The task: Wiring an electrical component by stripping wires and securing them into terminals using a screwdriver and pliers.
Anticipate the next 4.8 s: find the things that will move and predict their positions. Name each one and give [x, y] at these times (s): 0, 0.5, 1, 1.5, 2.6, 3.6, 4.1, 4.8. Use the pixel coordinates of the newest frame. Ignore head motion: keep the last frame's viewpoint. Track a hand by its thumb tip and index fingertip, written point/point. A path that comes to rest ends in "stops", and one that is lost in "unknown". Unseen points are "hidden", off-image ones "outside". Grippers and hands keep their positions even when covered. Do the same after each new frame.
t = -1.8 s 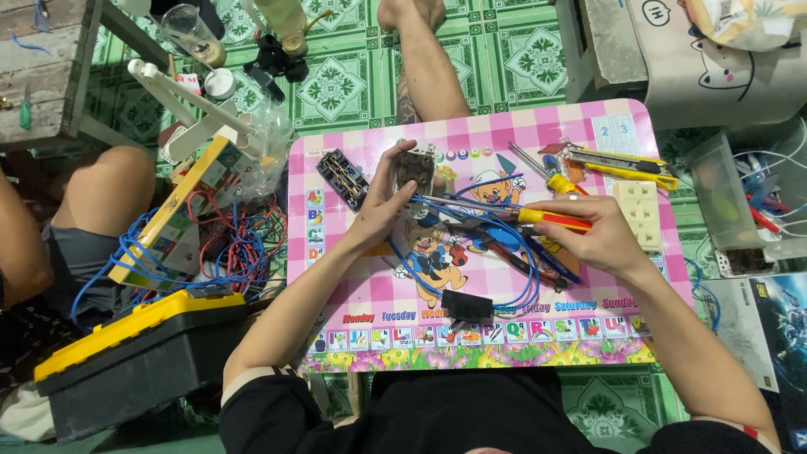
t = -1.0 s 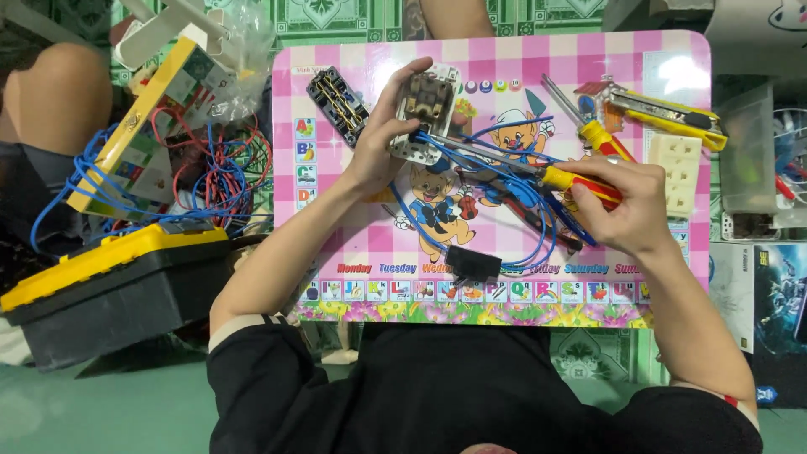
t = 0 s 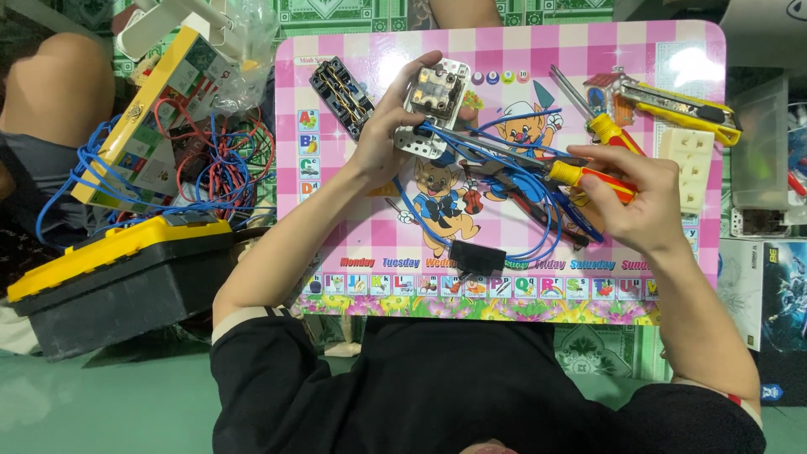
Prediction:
red and yellow screwdriver: [550, 169] [551, 163] [552, 161] [555, 161] [551, 148] [553, 151] [591, 142] [550, 166]
left hand: [423, 118]/[438, 57] [421, 117]/[436, 53] [422, 116]/[436, 52] [425, 117]/[437, 54] [415, 117]/[423, 51] [422, 119]/[433, 55] [416, 128]/[433, 55] [423, 117]/[427, 52]
right hand: [582, 177]/[573, 153] [586, 166]/[579, 139] [582, 176]/[587, 146] [591, 171]/[587, 137] [603, 139]/[595, 115] [594, 161]/[596, 129] [636, 152]/[633, 144] [598, 170]/[594, 165]

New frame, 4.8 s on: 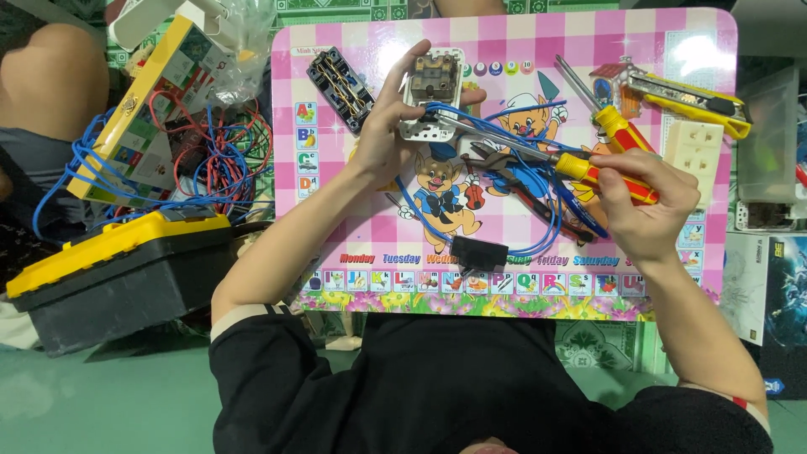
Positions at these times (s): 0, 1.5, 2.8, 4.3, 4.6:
white electrical socket: [431, 95] [440, 98] [442, 109] [431, 107] [443, 110]
blue wires: [549, 185] [552, 188] [550, 192] [528, 199] [559, 204]
left hand: [424, 111]/[428, 42] [435, 116]/[437, 38] [437, 122]/[449, 57] [424, 119]/[429, 47] [437, 124]/[443, 49]
right hand: [604, 166]/[600, 160] [596, 172]/[579, 157] [580, 190]/[587, 167] [582, 183]/[589, 161] [590, 187]/[581, 159]

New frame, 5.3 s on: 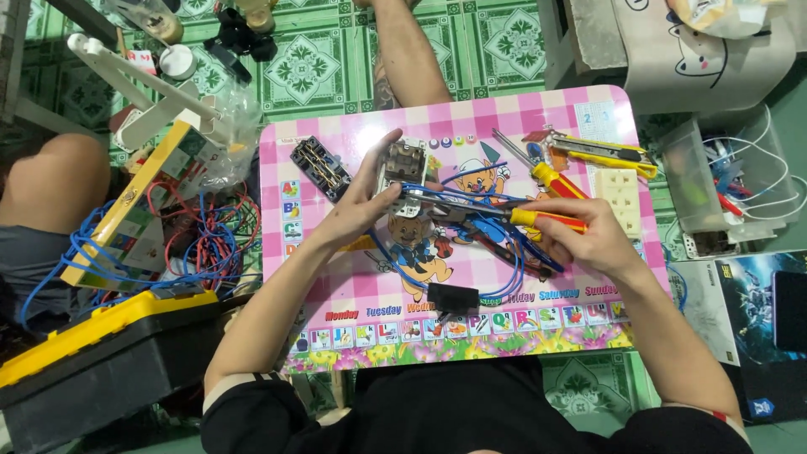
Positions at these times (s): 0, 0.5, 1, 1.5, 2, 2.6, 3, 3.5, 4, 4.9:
red and yellow screwdriver: [509, 214] [515, 215] [515, 214] [513, 213] [512, 210] [510, 212] [510, 211] [509, 208] [510, 215] [586, 207]
white electrical socket: [403, 175] [402, 174] [401, 173] [397, 169] [397, 168] [398, 169] [397, 169] [399, 167] [400, 170] [427, 198]
blue wires: [513, 242] [497, 230] [494, 229] [490, 226] [487, 226] [492, 229] [492, 229] [495, 229] [496, 231] [510, 243]
left hand: [406, 189]/[395, 130] [394, 185]/[396, 130] [393, 184]/[395, 132] [392, 180]/[395, 128] [394, 181]/[395, 130] [394, 183]/[395, 129] [393, 182]/[394, 130] [393, 182]/[396, 131] [396, 184]/[398, 131] [430, 220]/[423, 156]
right hand: [540, 223]/[522, 212] [548, 213]/[539, 204] [550, 214]/[552, 192] [545, 218]/[543, 193] [540, 220]/[543, 183] [552, 206]/[542, 180] [548, 209]/[552, 163] [541, 216]/[553, 158] [534, 216]/[537, 172] [548, 224]/[544, 215]

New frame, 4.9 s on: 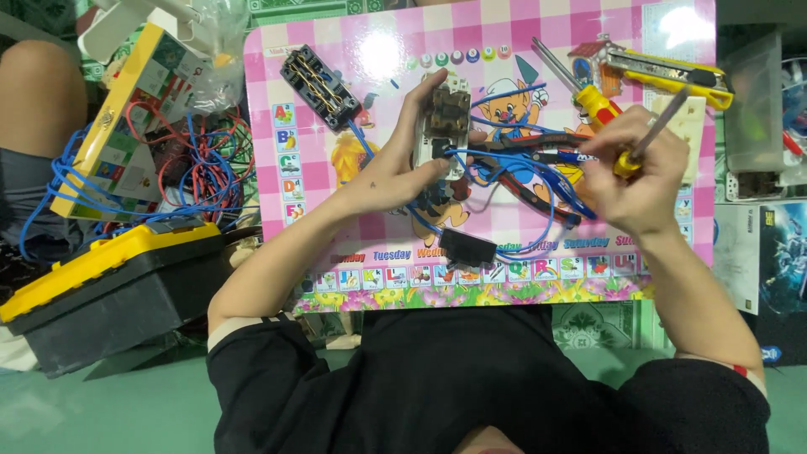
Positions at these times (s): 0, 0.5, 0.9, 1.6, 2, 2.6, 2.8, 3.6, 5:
red and yellow screwdriver: [641, 146] [539, 196] [536, 194] [595, 146] [579, 145] [593, 147] [594, 147] [602, 134] [688, 118]
white electrical socket: [445, 130] [454, 140] [457, 141] [443, 122] [442, 115] [422, 94] [418, 87] [436, 95] [428, 94]
black switch block: [467, 246] [467, 246] [467, 246] [467, 246] [467, 246] [467, 246] [467, 246] [467, 246] [465, 150]
blue wires: [543, 192] [517, 191] [543, 232] [566, 219] [571, 222] [583, 226] [583, 226] [583, 226] [524, 104]
left hand: [447, 158]/[443, 74] [457, 166]/[452, 87] [460, 168]/[456, 90] [452, 158]/[450, 74] [448, 153]/[443, 59] [428, 121]/[410, 39] [422, 111]/[412, 41] [426, 119]/[426, 58] [446, 160]/[448, 146]
right hand: [587, 166]/[585, 155] [527, 203]/[505, 176] [517, 210]/[492, 180] [537, 164]/[542, 147] [538, 152]/[547, 104] [554, 150]/[571, 104] [556, 151]/[572, 105] [568, 144]/[584, 106] [673, 127]/[693, 103]

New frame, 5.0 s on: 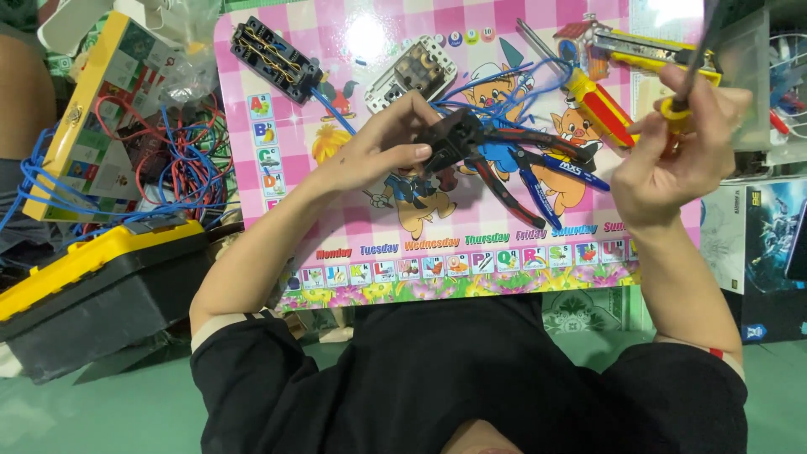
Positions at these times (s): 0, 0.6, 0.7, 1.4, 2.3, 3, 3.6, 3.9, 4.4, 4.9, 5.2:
red and yellow screwdriver: [682, 98] [564, 129] [566, 130] [547, 142] [509, 160] [556, 152] [551, 142] [546, 152] [538, 174] [527, 170] [516, 176]
black switch block: [450, 139] [422, 121] [420, 122] [415, 146] [432, 180] [419, 161] [438, 181] [439, 186] [439, 195] [443, 190] [447, 192]
blue wires: [511, 88] [437, 46] [435, 47] [394, 54] [463, 101] [428, 73] [476, 102] [485, 103] [500, 114] stops
left hand: [430, 150]/[433, 134] [407, 144]/[436, 104] [404, 145]/[438, 104] [427, 177]/[430, 127] [460, 200]/[499, 150] [452, 190]/[478, 135] [466, 201]/[491, 166] [465, 205]/[495, 182] [450, 213]/[484, 196] [454, 207]/[487, 196] [456, 208]/[491, 195]
right hand: [666, 109]/[687, 82] [560, 140]/[566, 117] [562, 135]/[565, 121] [549, 146]/[531, 138] [520, 167]/[502, 154] [564, 168]/[561, 120] [554, 155]/[576, 153] [550, 165]/[570, 160] [564, 164]/[569, 157] [543, 159]/[558, 140] [529, 167]/[546, 144]

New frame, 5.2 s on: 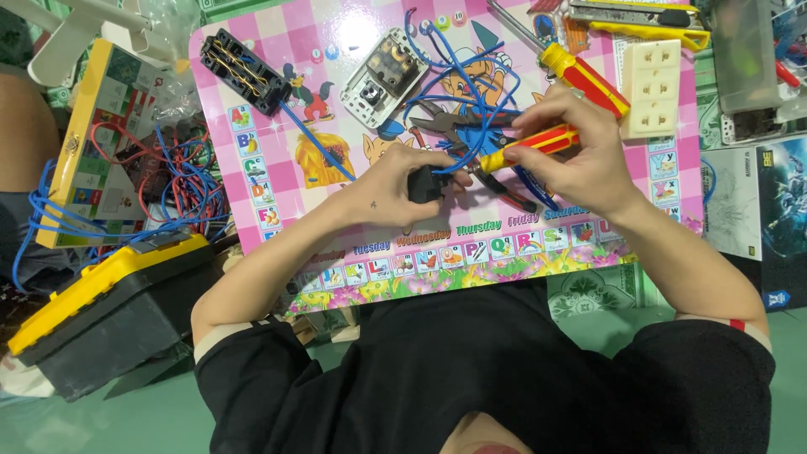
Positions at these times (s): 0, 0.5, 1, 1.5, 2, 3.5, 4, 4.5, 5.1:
red and yellow screwdriver: [494, 160] [578, 120] [545, 124] [536, 123] [529, 118] [534, 77] [543, 81] stops
black switch block: [426, 184] [356, 128] [370, 135] [378, 132] [377, 130] [380, 125] [387, 130] stops
blue wires: [469, 96] [341, 31] [355, 29] [336, 35] [315, 36] [300, 40] [314, 39] stops
left hand: [436, 200]/[470, 182] [375, 124]/[392, 98] [371, 126]/[396, 106] [383, 122]/[391, 98] [383, 122]/[388, 92] [381, 117]/[393, 86] [382, 114]/[404, 90] [384, 117]/[404, 87] [384, 123]/[403, 90]
right hand: [507, 150]/[521, 124] [647, 60]/[639, 69] [613, 133]/[610, 125] [579, 128]/[568, 113] [561, 130]/[558, 99] [624, 16]/outside [623, 47]/[624, 11] [628, 59]/outside [621, 73]/[614, 28]

